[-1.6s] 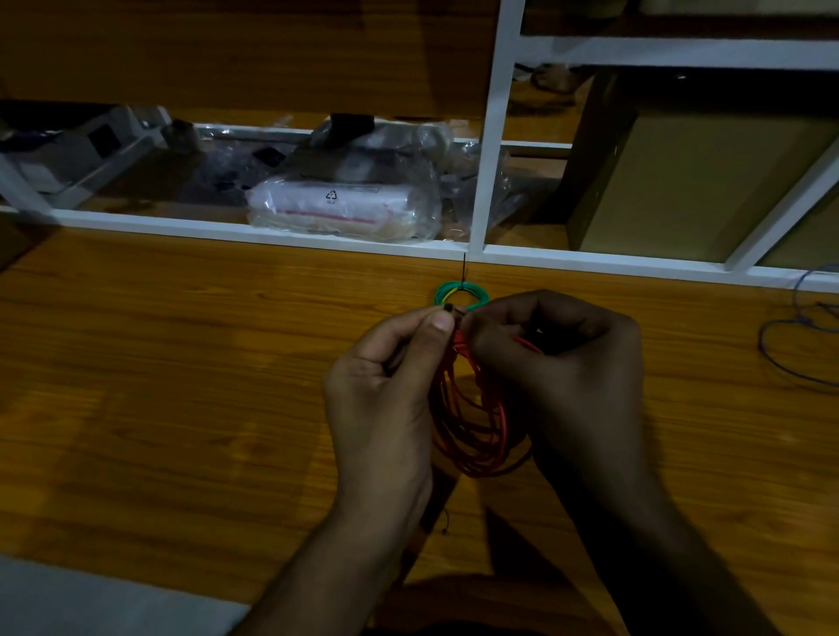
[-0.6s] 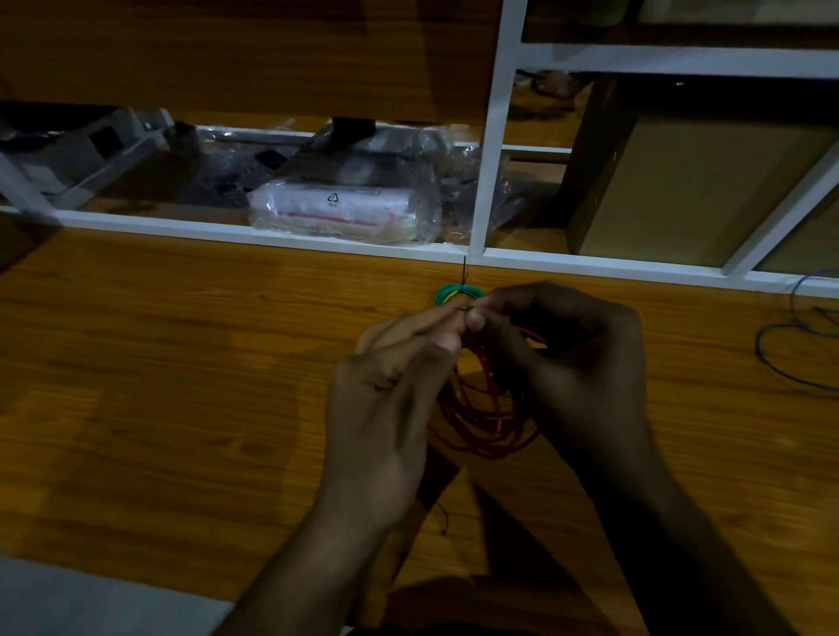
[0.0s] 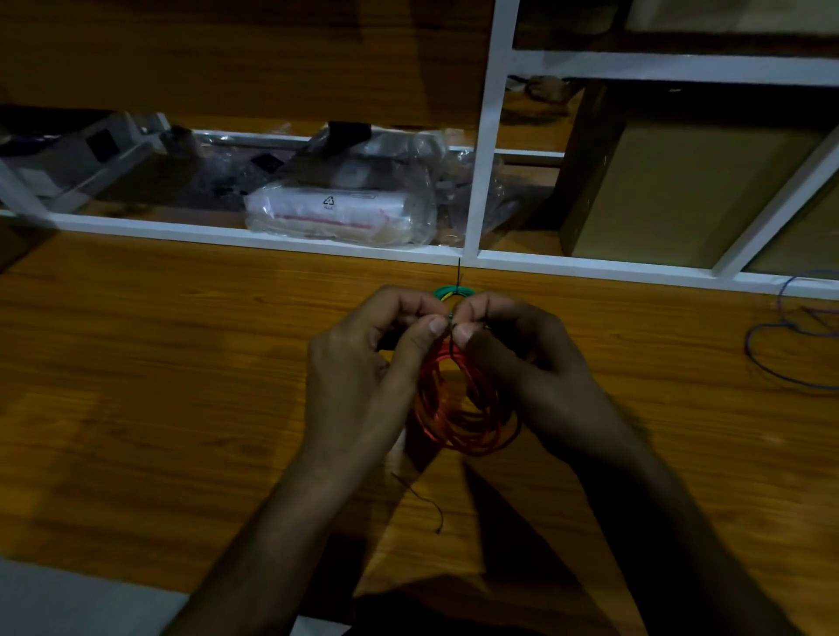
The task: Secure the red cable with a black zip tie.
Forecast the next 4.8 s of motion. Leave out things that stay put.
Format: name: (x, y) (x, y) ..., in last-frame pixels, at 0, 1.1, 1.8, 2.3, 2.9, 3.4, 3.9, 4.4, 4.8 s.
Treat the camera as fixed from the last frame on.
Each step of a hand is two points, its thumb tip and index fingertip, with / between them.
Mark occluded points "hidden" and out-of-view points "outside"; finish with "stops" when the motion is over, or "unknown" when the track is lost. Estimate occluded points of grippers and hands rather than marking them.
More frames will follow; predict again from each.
red cable coil: (465, 397) (466, 396) (461, 403) (465, 415) (457, 352) (453, 365) (458, 379) (461, 385) (460, 387)
black zip tie: (451, 333) (448, 336) (453, 342) (461, 351) (461, 286) (453, 300) (462, 318) (471, 319) (470, 321)
left hand: (436, 314)/(442, 310) (425, 309)/(433, 309) (430, 305)/(439, 308) (404, 280)/(411, 276) (425, 330)/(434, 308) (430, 324)/(442, 332) (439, 338)/(441, 339) (467, 337)/(470, 327) (466, 340)/(471, 332)
right hand: (460, 328)/(452, 337) (458, 351)/(454, 349) (457, 354)/(451, 337) (469, 361)/(469, 359) (501, 320)/(465, 323) (468, 318)/(459, 284) (465, 319)/(467, 318) (468, 314)/(476, 317) (470, 317)/(473, 323)

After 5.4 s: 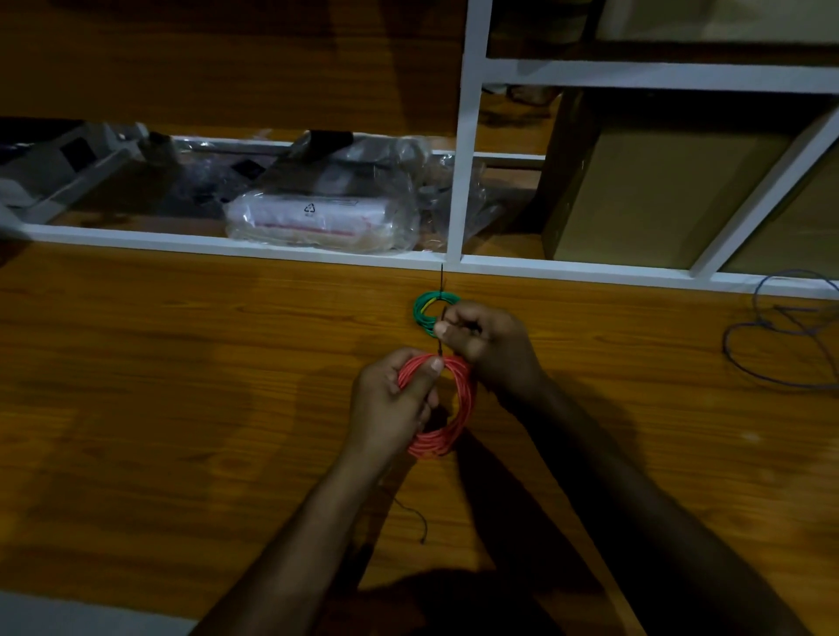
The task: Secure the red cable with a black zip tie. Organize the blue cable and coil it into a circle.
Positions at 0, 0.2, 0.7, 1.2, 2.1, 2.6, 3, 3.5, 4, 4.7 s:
red cable coil: (435, 404) (431, 399) (435, 377) stops
blue cable: (784, 330) (784, 330) (784, 330) (784, 330) (784, 330) (748, 365) (747, 382) (790, 383) (778, 365) (770, 362)
left hand: (433, 358)/(438, 373) (426, 356)/(432, 368) (414, 354)/(422, 350) (390, 353)/(383, 341) (705, 459)/(707, 435) (727, 427)/(742, 449) (675, 442)/(685, 443) (636, 408)/(649, 353) (680, 376)/(650, 403) (623, 277)/(640, 315)
right hand: (437, 326)/(448, 341) (429, 327)/(436, 341) (461, 359)/(460, 350) (481, 355)/(480, 346) (831, 439)/(831, 398) (793, 454)/(769, 445) (737, 419)/(725, 424) (670, 434)/(682, 465) (816, 381)/(805, 370) (712, 416)/(699, 407)

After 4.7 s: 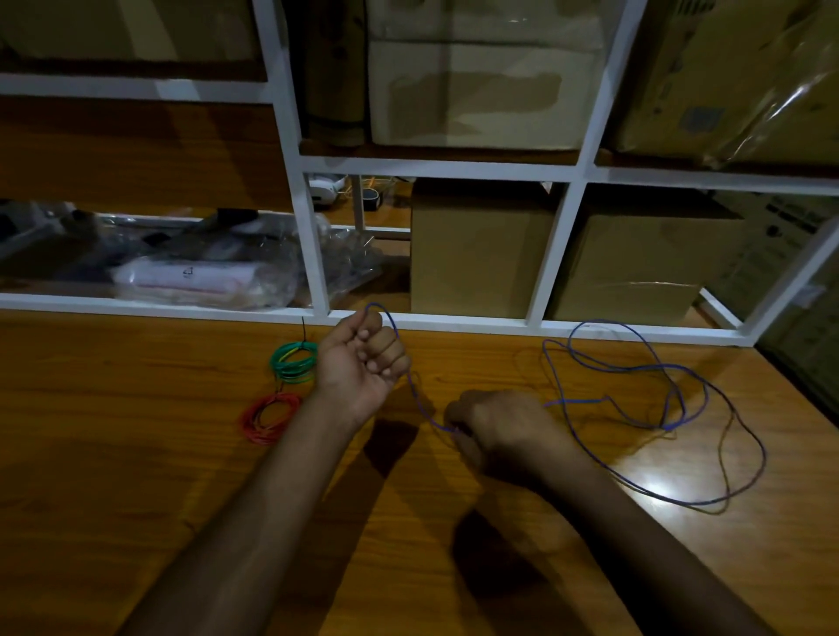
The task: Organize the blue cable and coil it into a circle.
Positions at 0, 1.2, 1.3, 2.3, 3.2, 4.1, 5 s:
blue cable: (616, 400) (554, 361) (550, 359) (426, 358) (357, 314) (406, 366) (363, 323)
left hand: (368, 312)/(364, 339) (379, 312)/(360, 339) (383, 310)/(364, 337) (432, 313)/(429, 352) (349, 284)/(334, 311) (422, 316)/(435, 336) (357, 283)/(341, 320)
right hand: (448, 426)/(448, 421) (528, 317)/(543, 326) (514, 337)/(525, 349) (440, 322)/(459, 318) (505, 336)/(503, 341) (416, 335)/(413, 331) (520, 327)/(521, 331)

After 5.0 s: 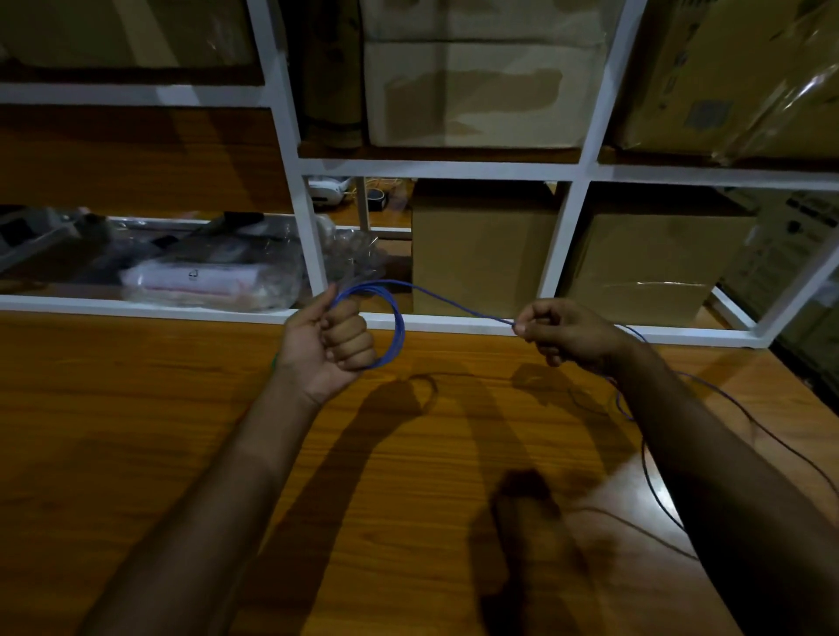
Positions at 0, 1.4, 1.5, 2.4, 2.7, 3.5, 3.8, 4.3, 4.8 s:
blue cable: (367, 324) (432, 372) (435, 375) (382, 333) (387, 331) (449, 377) (420, 376) (386, 346) (423, 365)
left hand: (351, 287)/(334, 325) (431, 326)/(422, 362) (430, 329)/(416, 367) (361, 299)/(348, 332) (368, 294)/(364, 328) (439, 328)/(433, 372) (411, 324)/(392, 368) (362, 305)/(354, 348) (404, 324)/(411, 366)
right hand: (519, 330)/(519, 334) (420, 340)/(448, 333) (426, 340)/(457, 326) (528, 324)/(533, 331) (473, 377)/(463, 362) (421, 339)/(474, 332) (466, 317)/(489, 338) (505, 372)/(510, 376) (435, 421)/(419, 420)

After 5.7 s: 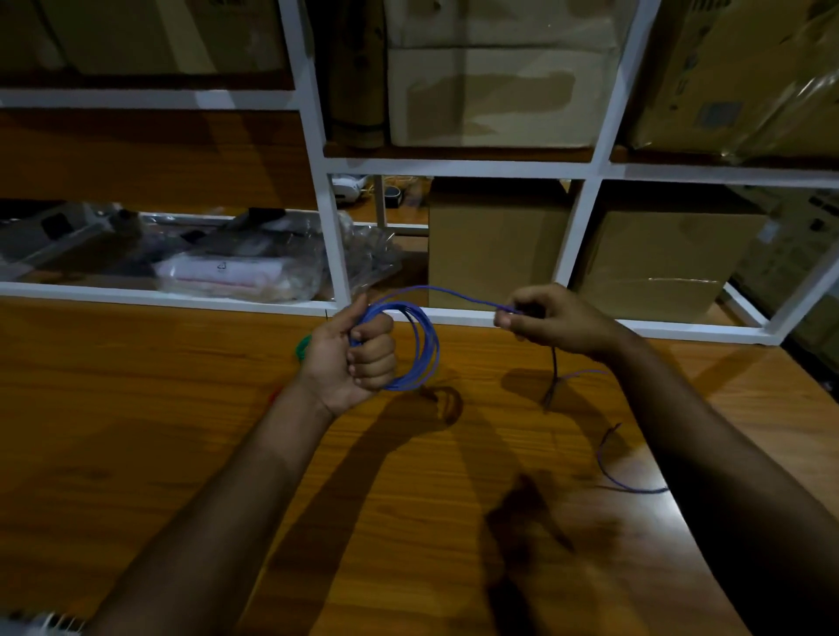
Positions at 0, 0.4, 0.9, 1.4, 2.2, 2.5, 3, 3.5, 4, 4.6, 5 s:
blue cable: (397, 345) (383, 333) (419, 352) (435, 378) (394, 332) (417, 354) (422, 366) (438, 367) (427, 356) (384, 330) (418, 351)
left hand: (381, 300)/(369, 337) (354, 291)/(350, 329) (417, 313)/(433, 348) (431, 319)/(413, 364) (369, 291)/(362, 326) (397, 305)/(399, 343) (422, 316)/(437, 344) (434, 317)/(469, 365) (423, 306)/(437, 346) (371, 290)/(359, 320) (410, 310)/(410, 343)
right hand: (501, 320)/(501, 329) (505, 362)/(485, 358) (419, 385)/(408, 381) (445, 318)/(464, 327) (491, 389)/(474, 363) (451, 417)/(436, 417) (427, 374)/(432, 349) (446, 343)/(484, 333) (484, 310)/(484, 315) (496, 375)/(479, 355) (435, 398)/(423, 396)

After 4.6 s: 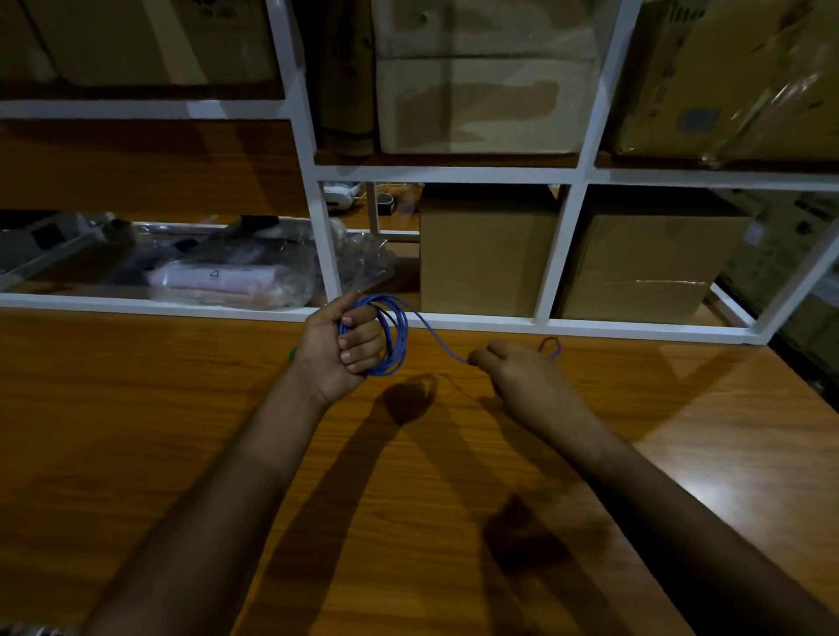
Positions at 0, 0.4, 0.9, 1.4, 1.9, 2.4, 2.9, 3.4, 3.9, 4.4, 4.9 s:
blue cable: (375, 334) (409, 354) (431, 379) (414, 362) (424, 354) (405, 361) (395, 347) (398, 344) (424, 347) (445, 348) (475, 363)
left hand: (362, 295)/(350, 324) (400, 314)/(400, 347) (422, 335)/(430, 364) (401, 314)/(401, 352) (385, 300)/(400, 347) (384, 325)/(372, 355) (364, 317)/(360, 346) (366, 315)/(365, 343) (386, 320)/(401, 348) (400, 327)/(426, 351) (432, 327)/(451, 359)
right hand: (487, 377)/(470, 358) (426, 400)/(414, 399) (436, 325)/(459, 319) (457, 326)/(441, 341) (451, 331)/(440, 347) (472, 348)/(466, 335) (479, 356)/(470, 353) (454, 393)/(440, 384) (423, 390)/(423, 380) (437, 388)/(461, 375) (516, 344)/(496, 342)

